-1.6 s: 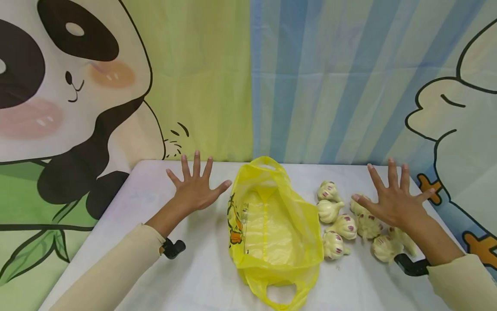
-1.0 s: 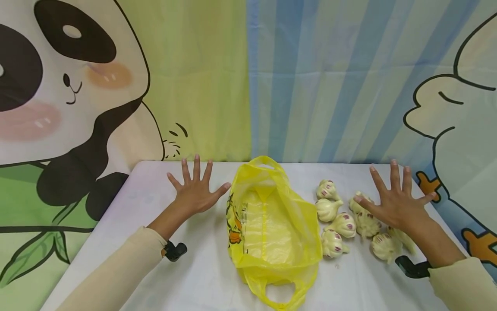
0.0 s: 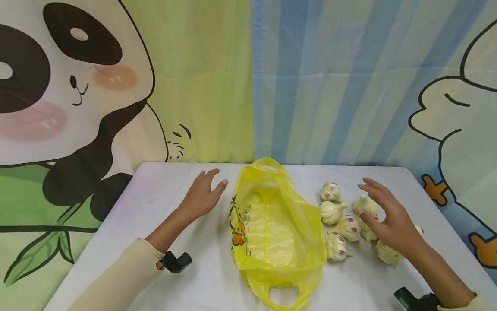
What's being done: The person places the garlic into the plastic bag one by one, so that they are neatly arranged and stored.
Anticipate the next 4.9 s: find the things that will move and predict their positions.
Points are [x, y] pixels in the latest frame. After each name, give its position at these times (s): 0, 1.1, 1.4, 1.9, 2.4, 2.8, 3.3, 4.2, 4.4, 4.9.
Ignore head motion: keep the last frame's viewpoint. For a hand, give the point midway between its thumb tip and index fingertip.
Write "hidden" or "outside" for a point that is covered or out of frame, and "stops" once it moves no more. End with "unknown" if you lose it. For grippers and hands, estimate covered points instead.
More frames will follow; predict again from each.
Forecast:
white garlic bulb: [336, 247] [336, 247] [336, 247] [335, 246] [335, 245] [335, 245] [343, 235] [339, 207] [327, 197] [297, 190]
left hand: [220, 175] [232, 193] stops
right hand: [357, 200] [332, 240] [330, 244] [330, 244] [330, 243] [331, 242] [341, 232] [338, 201] [327, 193] [295, 185]

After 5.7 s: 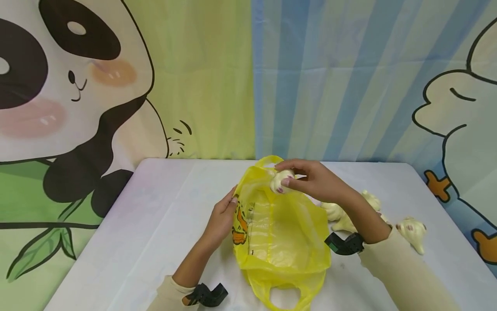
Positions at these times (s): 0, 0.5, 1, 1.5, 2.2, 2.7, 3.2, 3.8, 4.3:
white garlic bulb: [283, 181] [275, 203] [269, 215] stops
right hand: [278, 177] [267, 201] [262, 213] [261, 214] [271, 196] [283, 189] [302, 192] [319, 208] [335, 212]

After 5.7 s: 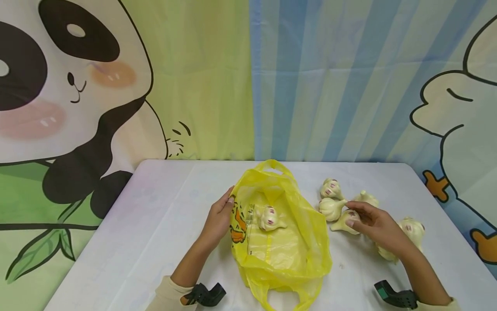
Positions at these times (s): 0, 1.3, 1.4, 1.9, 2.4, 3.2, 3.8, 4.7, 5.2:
white garlic bulb: [348, 222] [349, 221] [350, 220] [354, 212] [350, 207] [334, 183] [320, 180] [290, 187] [277, 195]
right hand: [345, 213] [340, 219] [341, 216] [345, 210] [342, 204] [325, 182] [313, 180] [281, 190] [268, 198]

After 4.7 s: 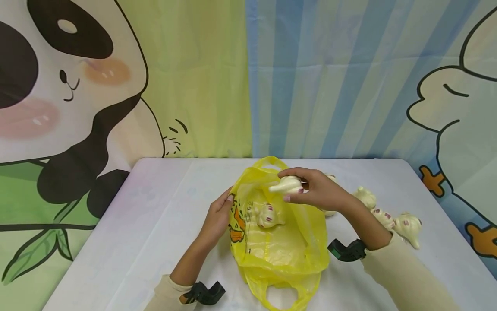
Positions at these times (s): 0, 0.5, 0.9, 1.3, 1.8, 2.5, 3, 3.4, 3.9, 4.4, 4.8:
white garlic bulb: [289, 186] [276, 193] [271, 202] [268, 205] [268, 205] [265, 221] [266, 221] [267, 222] [268, 224] [269, 224] [271, 226]
right hand: [280, 188] [266, 196] [262, 203] [260, 206] [260, 207] [258, 224] [260, 223] [260, 224] [260, 224] [260, 221] [262, 210]

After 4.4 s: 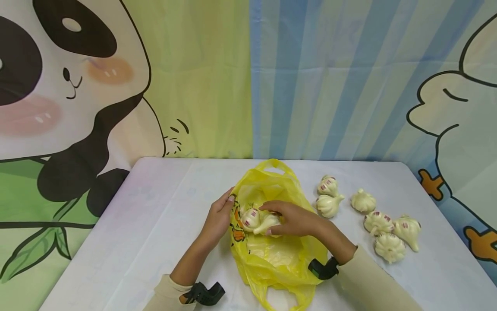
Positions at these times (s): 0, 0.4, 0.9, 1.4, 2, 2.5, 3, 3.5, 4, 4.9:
right hand: [261, 221] [263, 211] [274, 195] [294, 183] [311, 184] [319, 190] [328, 184] [323, 189] [315, 200] [316, 201]

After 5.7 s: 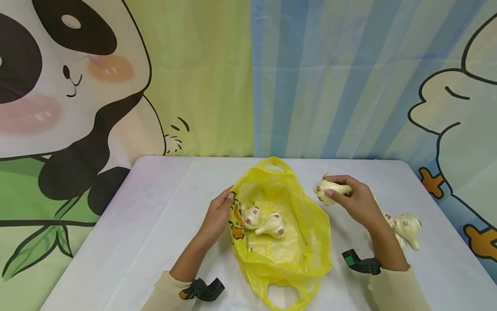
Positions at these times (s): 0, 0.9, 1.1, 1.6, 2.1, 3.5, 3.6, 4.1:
white garlic bulb: [328, 191] [306, 187] [300, 186] [285, 184] [273, 195] [262, 199] stops
right hand: [326, 186] [301, 184] [294, 184] [278, 183] [266, 194] [262, 196] [263, 196] [265, 188]

